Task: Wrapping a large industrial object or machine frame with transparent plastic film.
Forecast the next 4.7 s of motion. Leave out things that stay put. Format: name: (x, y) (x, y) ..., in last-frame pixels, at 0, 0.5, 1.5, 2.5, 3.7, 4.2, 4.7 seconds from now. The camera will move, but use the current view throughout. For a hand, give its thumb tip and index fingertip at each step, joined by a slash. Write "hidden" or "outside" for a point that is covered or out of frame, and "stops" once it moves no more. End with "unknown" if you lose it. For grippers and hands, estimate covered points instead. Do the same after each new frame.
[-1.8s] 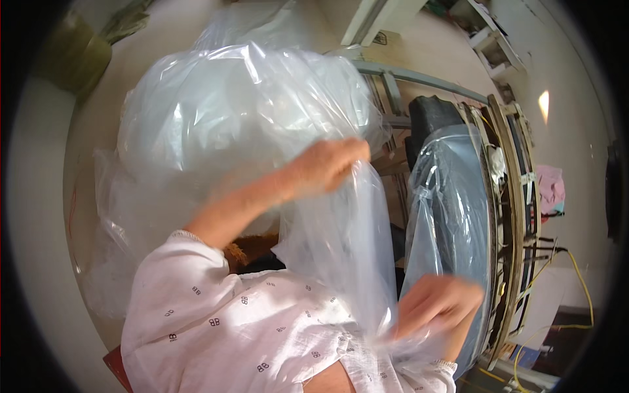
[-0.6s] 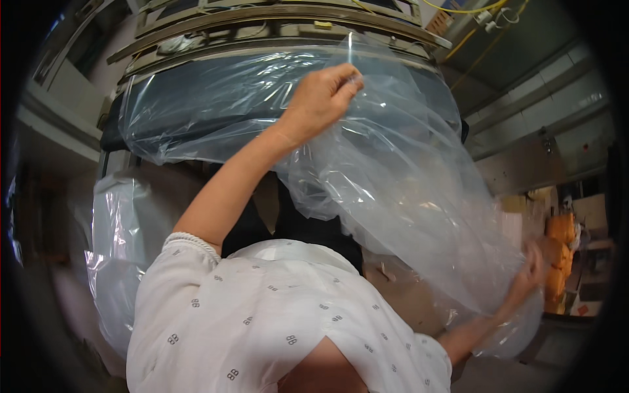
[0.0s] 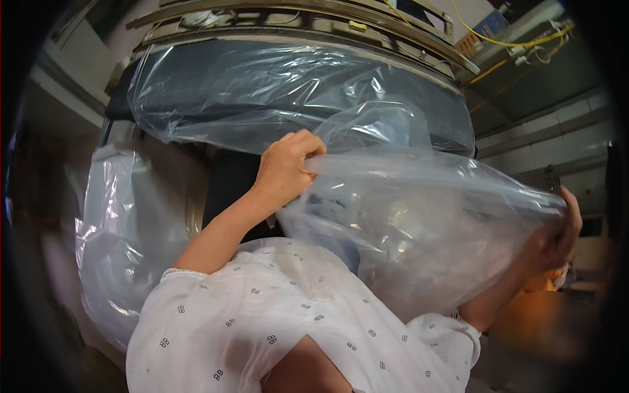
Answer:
large transparent plastic film: (403, 196) (250, 126) (262, 124) (258, 127) (278, 126) (312, 150) (303, 153)
left hand: (313, 165)/(322, 154) (80, 126)/(88, 121) (169, 66)/(158, 68) (164, 74)/(162, 76) (141, 64)/(142, 67) (101, 95)/(99, 95) (62, 124)/(63, 124)
right hand: (566, 219)/(568, 193) (554, 123)/(550, 114) (416, 116)/(426, 121) (415, 115)/(422, 119) (432, 173)/(435, 179) (450, 186)/(449, 188) (420, 102)/(421, 103)

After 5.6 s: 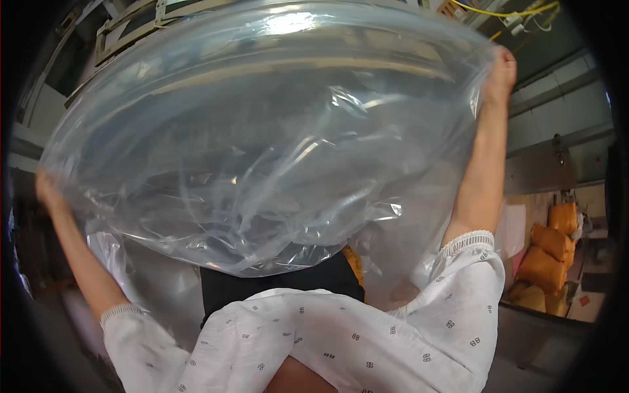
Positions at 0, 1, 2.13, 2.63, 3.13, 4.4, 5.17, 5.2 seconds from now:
large transparent plastic film: (270, 142) (265, 148) (321, 168) (311, 235) (283, 232) (240, 197) (244, 203) (246, 205)
left hand: (47, 177)/(51, 172) (96, 115)/(101, 122) (240, 74)/(232, 46) (56, 216)/(55, 206) unknown
right hand: (490, 48)/(488, 45) (449, 73)/(458, 81) (457, 120)/(463, 137) (385, 197)/(391, 196) (456, 265)/(457, 260) (442, 73)/(445, 69) (199, 248)/(196, 248) (228, 272)/(225, 275)

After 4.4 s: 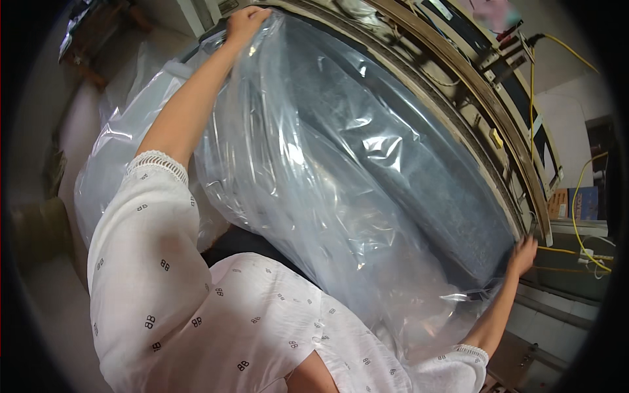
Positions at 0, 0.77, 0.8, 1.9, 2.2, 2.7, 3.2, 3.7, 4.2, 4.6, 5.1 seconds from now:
large transparent plastic film: (344, 187) (349, 198) (350, 201) (404, 268) (432, 286) (400, 235) (404, 219) (397, 224) (421, 201) (384, 161) (377, 151)
left hand: (270, 13)/(265, 13) (267, 7)/(265, 8) (264, 8)/(263, 9) (280, 15)/(277, 15) (262, 8)/(259, 9) (232, 15)/(226, 16) (226, 15)/(225, 12) (122, 68)/(127, 60) outside (295, 0)/(293, 0) outside
right hand: (525, 238)/(528, 237) (311, 210)/(304, 206) (309, 249)/(302, 247) outside (527, 387)/(532, 385) (483, 276)/(496, 276) (510, 236)/(510, 237) (503, 219)/(505, 220) (556, 248)/(554, 245) (524, 245)/(524, 245) (526, 237)/(525, 240)

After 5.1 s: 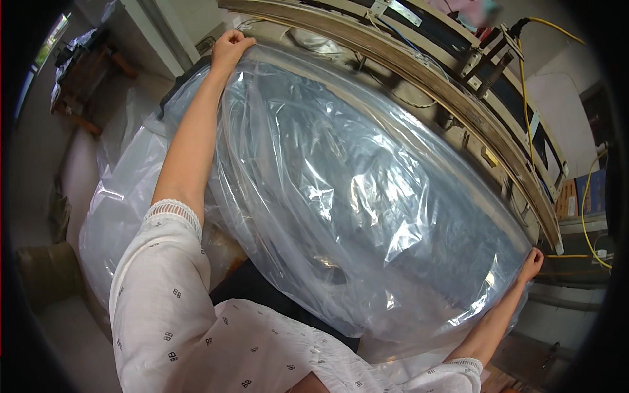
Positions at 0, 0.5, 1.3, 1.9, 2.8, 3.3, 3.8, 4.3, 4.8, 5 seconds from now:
large transparent plastic film: (359, 196) (356, 198) (352, 215) (398, 293) (362, 251) (338, 228) (319, 224) (403, 303) (412, 270) (412, 269)
left hand: (252, 40)/(246, 43) (239, 39)/(241, 41) (165, 54)/(165, 45) (462, 240)/(456, 238) (254, 80)/(250, 78) (273, 81)/(270, 78) (286, 81)/(285, 77) (262, 73)/(260, 69) (235, 80)/(234, 76) (227, 85)/(230, 79)
right hand: (535, 248)/(535, 250) (538, 250)/(536, 255) (521, 310)/(513, 306) (507, 280)/(511, 280) (523, 286)/(536, 283) (472, 208)/(473, 204) (422, 345)/(431, 329) (528, 362)/(534, 353) (514, 275)/(512, 275) (516, 267)/(514, 270)

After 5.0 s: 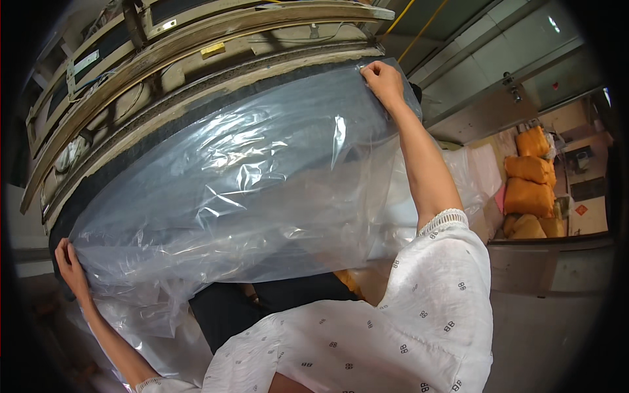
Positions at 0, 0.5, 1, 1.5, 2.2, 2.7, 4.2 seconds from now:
large transparent plastic film: (260, 187) (270, 206) (229, 190) (214, 183) (172, 194) (181, 191) (296, 243)
left hand: (67, 247)/(65, 241) (78, 324)/(76, 317) (27, 250)/(26, 244) (49, 210)/(50, 207) (49, 200)/(52, 202) (56, 203)/(57, 205) (292, 154)/(308, 134)
right hand: (364, 70)/(368, 74) (362, 68)/(369, 64) (371, 39)/(371, 40) (346, 40)/(350, 41) (380, 37)/(388, 43) (379, 33)/(379, 45) (303, 196)/(293, 144)

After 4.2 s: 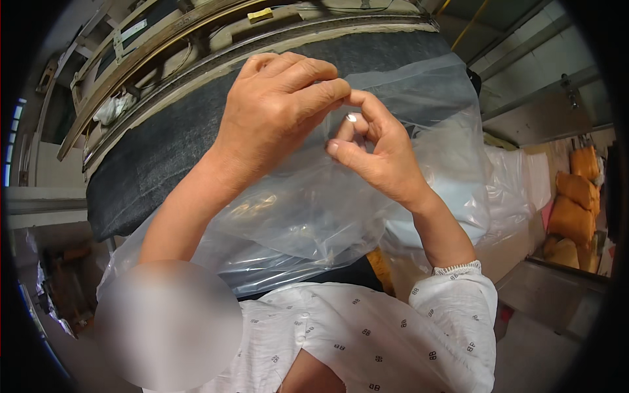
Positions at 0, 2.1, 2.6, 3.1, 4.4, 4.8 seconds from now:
large transparent plastic film: (324, 201) (230, 177) (183, 204) (225, 206) (299, 181) (293, 182)
left hand: (329, 107)/(345, 86) (87, 185)/(89, 184) (94, 171)/(94, 171) (95, 165)/(95, 166) (78, 274)/(78, 276) (81, 288)/(83, 289)
right hand: (339, 154)/(334, 101) (269, 28)/(267, 34) (187, 269)/(192, 261) unknown

